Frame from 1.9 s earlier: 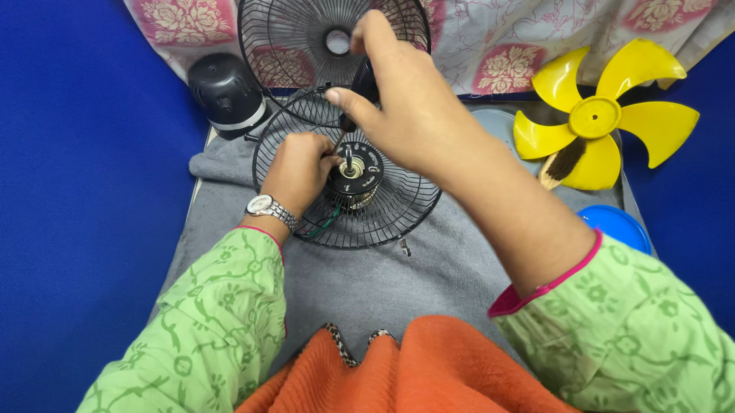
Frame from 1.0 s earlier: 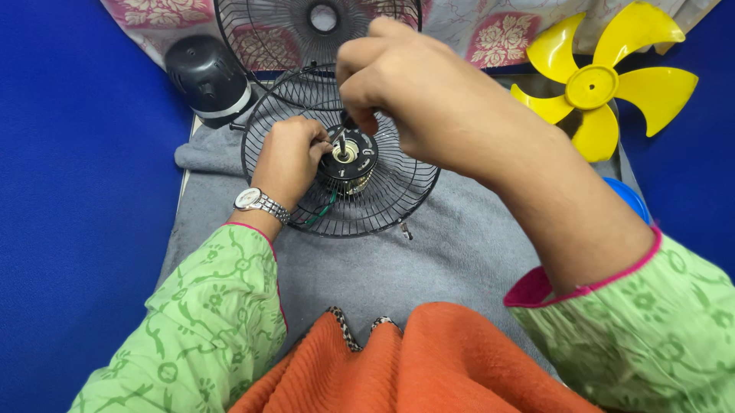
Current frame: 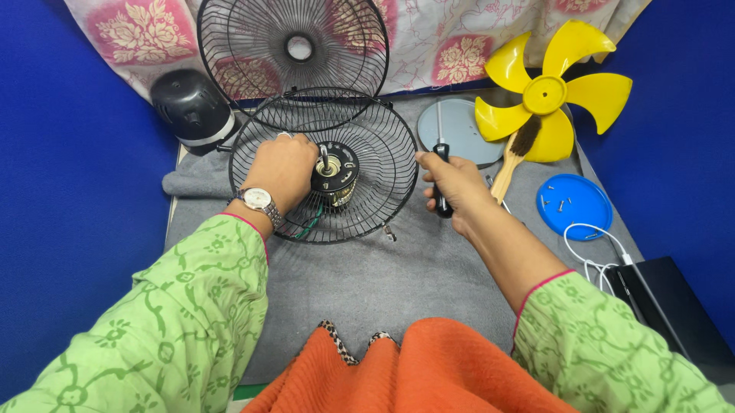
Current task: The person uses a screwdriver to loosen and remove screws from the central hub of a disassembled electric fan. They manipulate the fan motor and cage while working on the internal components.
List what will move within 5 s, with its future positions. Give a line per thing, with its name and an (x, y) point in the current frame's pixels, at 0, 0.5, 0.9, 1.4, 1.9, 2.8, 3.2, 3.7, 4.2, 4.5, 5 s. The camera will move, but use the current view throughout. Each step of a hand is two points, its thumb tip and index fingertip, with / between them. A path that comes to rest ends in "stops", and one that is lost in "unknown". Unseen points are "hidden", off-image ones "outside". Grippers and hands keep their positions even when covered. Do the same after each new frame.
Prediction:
black-handled screwdriver: (442, 166) (431, 156) (422, 164) (394, 108) (381, 88) (426, 86) (381, 86) (309, 108) (300, 110) (301, 96) (297, 93)
wire fan cage with motor: (330, 169) (324, 161) (316, 162) (324, 159) (326, 162) (321, 158) (320, 160) (321, 161) (321, 161) (325, 167) (322, 159)
left hand: (303, 162)/(306, 159) (304, 151)/(298, 157) (293, 141)/(277, 151) (244, 170)/(245, 177) (256, 183)/(267, 178) (248, 180)/(265, 180) (252, 183)/(261, 182) (254, 186)/(260, 185) (256, 184)/(263, 184) (255, 181)/(263, 183) (269, 158)/(267, 138)
right hand: (421, 159)/(428, 169) (404, 169)/(412, 174) (397, 175)/(406, 183) (404, 111)/(399, 91) (374, 119)/(363, 90) (401, 84)/(403, 76) (357, 89)/(362, 98) (306, 88)/(324, 108) (284, 97)/(298, 95) (281, 109)/(307, 94) (277, 103)/(289, 94)

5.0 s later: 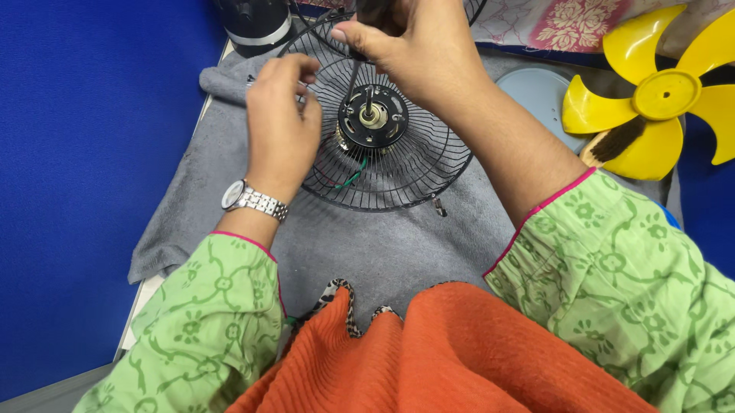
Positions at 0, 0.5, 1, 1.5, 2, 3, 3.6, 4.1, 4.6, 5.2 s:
black-handled screwdriver: (365, 23) (358, 3) outside (337, 9) outside outside outside outside outside (379, 19)
left hand: (308, 97)/(312, 71) (344, 107)/(341, 100) (346, 110)/(344, 100) (352, 109)/(345, 100) (354, 92)/(350, 90) (346, 85)/(345, 83) (354, 92)/(345, 92) (351, 91)/(346, 90) (355, 97)/(353, 88) (369, 113)/(360, 104)
right hand: (334, 31)/(355, 21) (327, 15)/outside outside outside outside outside outside outside outside outside

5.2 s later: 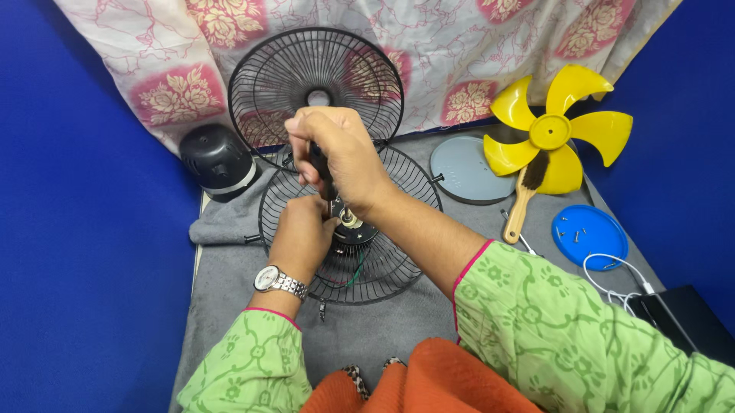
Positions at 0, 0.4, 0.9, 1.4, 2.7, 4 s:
black-handled screwdriver: (322, 170) (332, 149) (345, 123) (319, 113) (304, 155) hidden
right hand: (294, 119)/(303, 154) (328, 109)/(318, 153) (327, 99)/(322, 124) (290, 86)/(299, 112) (273, 144)/(303, 167) (283, 105)/(275, 133)

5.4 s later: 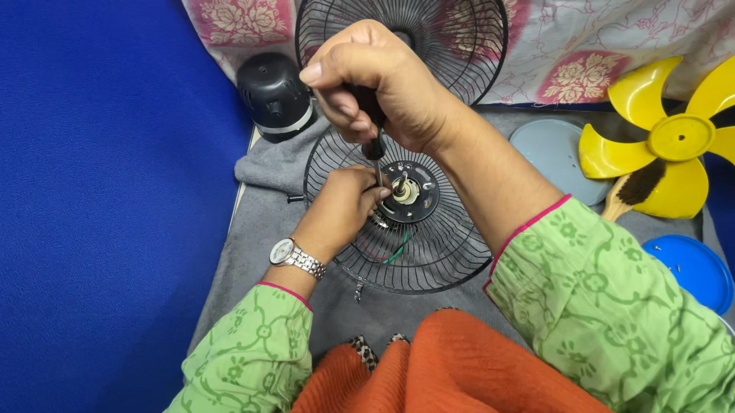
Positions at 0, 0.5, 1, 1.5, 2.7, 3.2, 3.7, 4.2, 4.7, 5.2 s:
black-handled screwdriver: (370, 120) (388, 88) (405, 59) (393, 109) (563, 171) (477, 198) (458, 211) (457, 212) (531, 131) (462, 133)
wire fan cage with motor: (404, 193) (403, 201) (404, 197) (407, 195) (410, 194) (419, 198) (414, 194) (411, 194) (412, 201) (406, 191)
right hand: (309, 69)/(356, 106) (362, 54)/(365, 102) (381, 19)/(379, 45) (375, 37)/(387, 105) (559, 118)/(536, 173) (452, 194)/(457, 172) (433, 210)/(430, 189) (436, 213)/(433, 198) (509, 112)/(515, 101) (477, 110)/(491, 94)

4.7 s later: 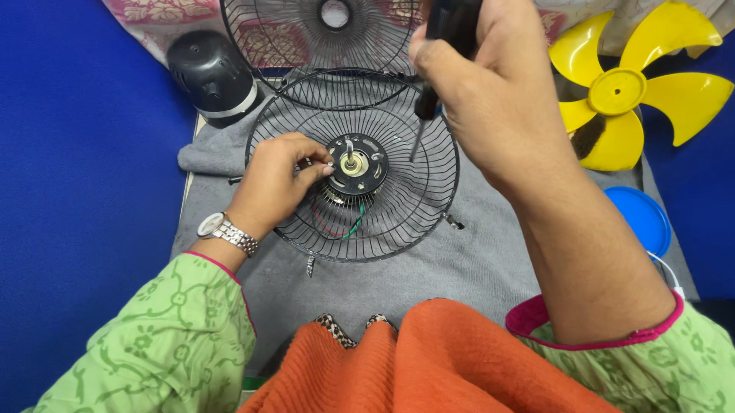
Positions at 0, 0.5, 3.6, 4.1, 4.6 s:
black-handled screwdriver: (438, 69) (375, 78) hidden (341, 112) (332, 111)
right hand: (414, 50)/(418, 38) (383, 50)/(397, 34) unknown

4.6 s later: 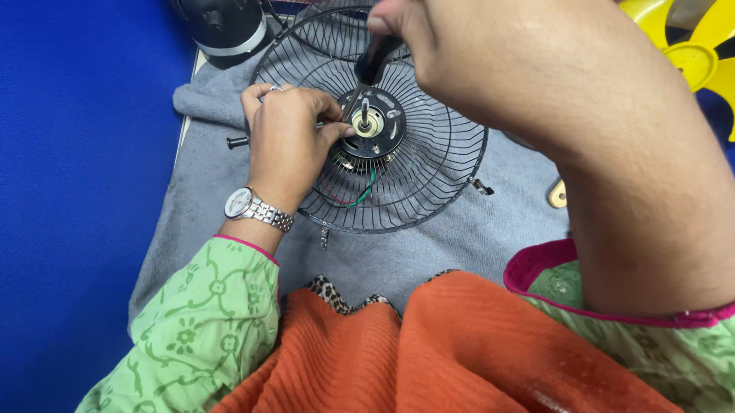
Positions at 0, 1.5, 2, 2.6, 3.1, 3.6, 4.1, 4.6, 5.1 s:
black-handled screwdriver: (373, 60) (348, 55) (347, 69) (361, 77) (359, 8) (366, 54) (382, 35) (362, 46) (371, 28)
right hand: (389, 17)/(405, 12) (355, 76)/(341, 34) (331, 61)/outside (344, 45)/(364, 4) outside outside/(384, 19) outside outside outside

